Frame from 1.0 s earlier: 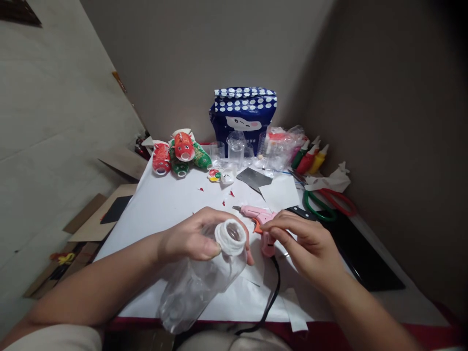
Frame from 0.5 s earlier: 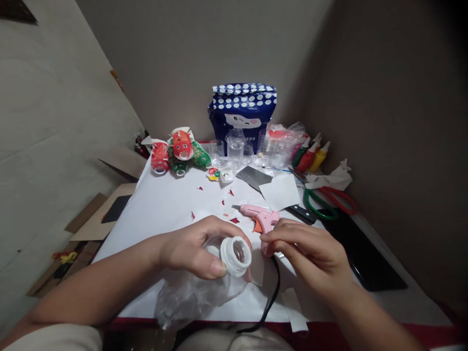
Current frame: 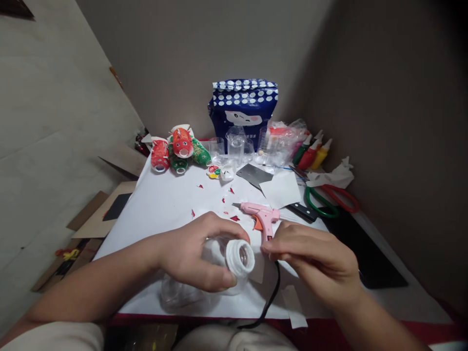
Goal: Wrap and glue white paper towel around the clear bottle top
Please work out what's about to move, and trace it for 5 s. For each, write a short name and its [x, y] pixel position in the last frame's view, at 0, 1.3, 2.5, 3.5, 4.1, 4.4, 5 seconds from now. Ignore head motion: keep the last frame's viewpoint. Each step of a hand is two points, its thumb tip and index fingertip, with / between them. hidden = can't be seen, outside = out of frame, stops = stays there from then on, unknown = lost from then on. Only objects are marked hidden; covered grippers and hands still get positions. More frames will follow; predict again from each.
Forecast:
clear plastic bottle: [206, 270] [217, 254] [234, 252] [223, 224] [211, 220] [207, 217] [229, 236]
left hand: [235, 287]/[248, 259] [239, 268]/[239, 243] [243, 261]/[244, 237] [236, 231]/[230, 202] [240, 231]/[224, 195] [230, 221]/[220, 191] [258, 264]/[241, 211]
right hand: [279, 251]/[263, 250] [286, 221]/[287, 249] [253, 253]/[242, 244] [319, 222]/[315, 238] [395, 190]/[389, 215] [399, 177]/[384, 210] [254, 248]/[261, 240]

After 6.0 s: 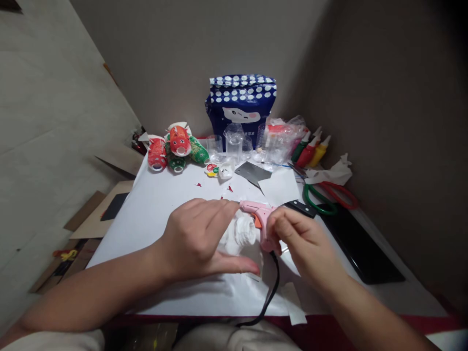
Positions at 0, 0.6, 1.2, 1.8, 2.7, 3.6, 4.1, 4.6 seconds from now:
clear plastic bottle: [227, 237] [221, 230] [213, 213] [192, 228] [197, 199] [181, 203] stops
left hand: [261, 274]/[242, 213] [241, 237]/[234, 205] [233, 219]/[228, 193] [226, 223]/[217, 188] [221, 210]/[222, 195] [190, 175]/[190, 177] [166, 174]/[165, 176] [147, 160]/[151, 171]
right hand: [272, 216]/[273, 236] [330, 211]/[327, 244] unknown

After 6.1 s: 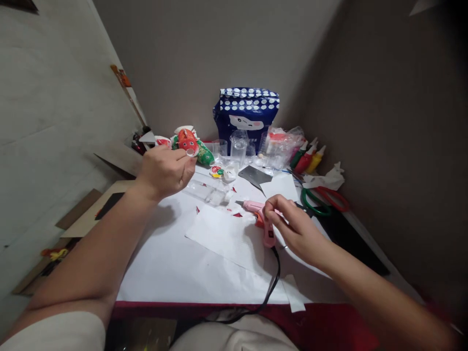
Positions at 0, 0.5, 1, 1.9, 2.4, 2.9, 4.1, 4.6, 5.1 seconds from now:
white paper towel: [225, 238] [225, 238] [225, 238] [225, 238] [248, 247] [217, 265] [213, 241] [216, 241] [217, 242]
left hand: [193, 161]/[183, 175] [204, 171]/[192, 181] [208, 176]/[193, 186] [222, 232]/[226, 199] [211, 227]/[197, 235] [202, 258]/[205, 256] [208, 215]/[208, 216] [209, 215]/[210, 216] [212, 217]/[209, 218]
right hand: [267, 209]/[270, 221] [305, 302]/[290, 293] unknown

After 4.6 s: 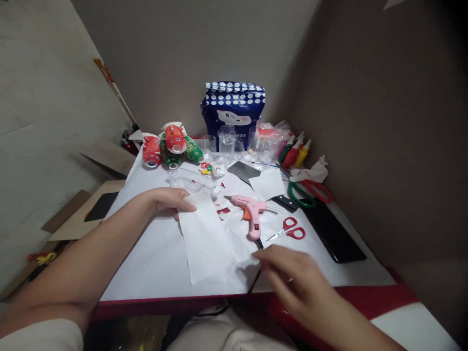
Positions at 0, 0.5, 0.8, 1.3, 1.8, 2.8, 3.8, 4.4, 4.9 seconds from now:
white paper towel: [205, 237] [204, 238] [205, 239] [206, 237] [207, 235] [203, 234] [207, 239] [209, 217] [194, 204]
small red-handled scissors: [288, 230] [286, 233] [293, 241] [262, 299] [246, 268] [250, 301] [223, 198] [230, 186] [249, 195]
left hand: [196, 211]/[198, 213] [198, 213]/[196, 214] [197, 213]/[199, 213] [197, 218]/[195, 215] [197, 214]/[191, 211] [203, 270]/[201, 269] [156, 298]/[197, 311] [219, 223]/[221, 241] [201, 203]/[195, 229]
right hand: [270, 265]/[250, 259] [298, 228]/[288, 230] [310, 233]/[302, 238] [258, 300]/[274, 324] [238, 274]/[239, 288] [240, 310]/[244, 326] [210, 218]/[221, 204] [217, 198]/[228, 192] [231, 203]/[233, 217]

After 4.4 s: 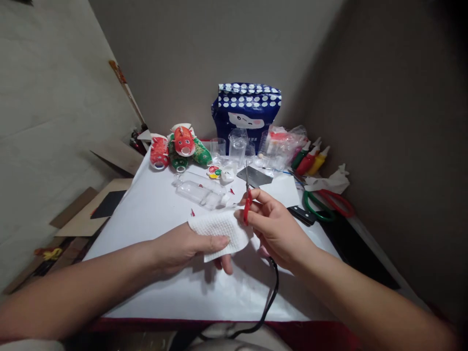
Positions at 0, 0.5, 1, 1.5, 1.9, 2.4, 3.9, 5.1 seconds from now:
white paper towel: [222, 232] [204, 212] [199, 209] [209, 215] [209, 215] stops
small red-handled scissors: [248, 198] [268, 209] [234, 263] [235, 253] [232, 255] [229, 250] stops
left hand: [235, 242]/[236, 262] [213, 215]/[207, 246] [210, 207]/[196, 236] [218, 220]/[189, 243] [217, 216]/[196, 232] [218, 219]/[214, 227] [211, 212]/[217, 195] [207, 205]/[217, 197]
right hand: [234, 212]/[245, 204] [249, 218]/[250, 233] [225, 292]/[244, 302] [227, 275]/[242, 286] [221, 277]/[239, 291] [218, 266]/[236, 286] [222, 254]/[242, 283] [222, 253]/[239, 284]

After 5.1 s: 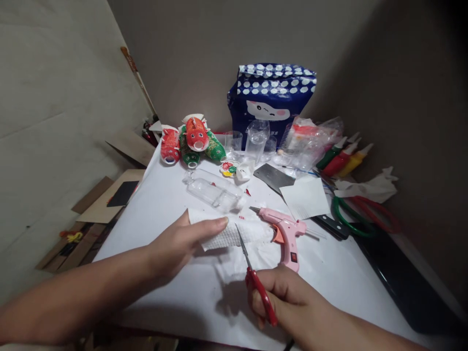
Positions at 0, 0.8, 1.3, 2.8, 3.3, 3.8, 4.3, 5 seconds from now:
white paper towel: [230, 232] [228, 231] [229, 235] [232, 244] [226, 240] [228, 241] [232, 243] [229, 239]
small red-handled scissors: [252, 274] [251, 274] [252, 276] [251, 278] [253, 278] [249, 288] [251, 277] [254, 277]
left hand: [227, 217]/[236, 203] [236, 223]/[239, 203] [237, 226]/[238, 205] [237, 229]/[245, 222] [234, 228]/[235, 220] [223, 220]/[236, 212] [235, 225]/[244, 221] [236, 231]/[239, 230]
right hand: [250, 290]/[265, 321] [241, 295]/[266, 321] [240, 295]/[264, 323] [246, 296]/[265, 324] [256, 300]/[269, 328] [247, 306]/[270, 337] [242, 295]/[264, 323] [245, 294]/[265, 324]

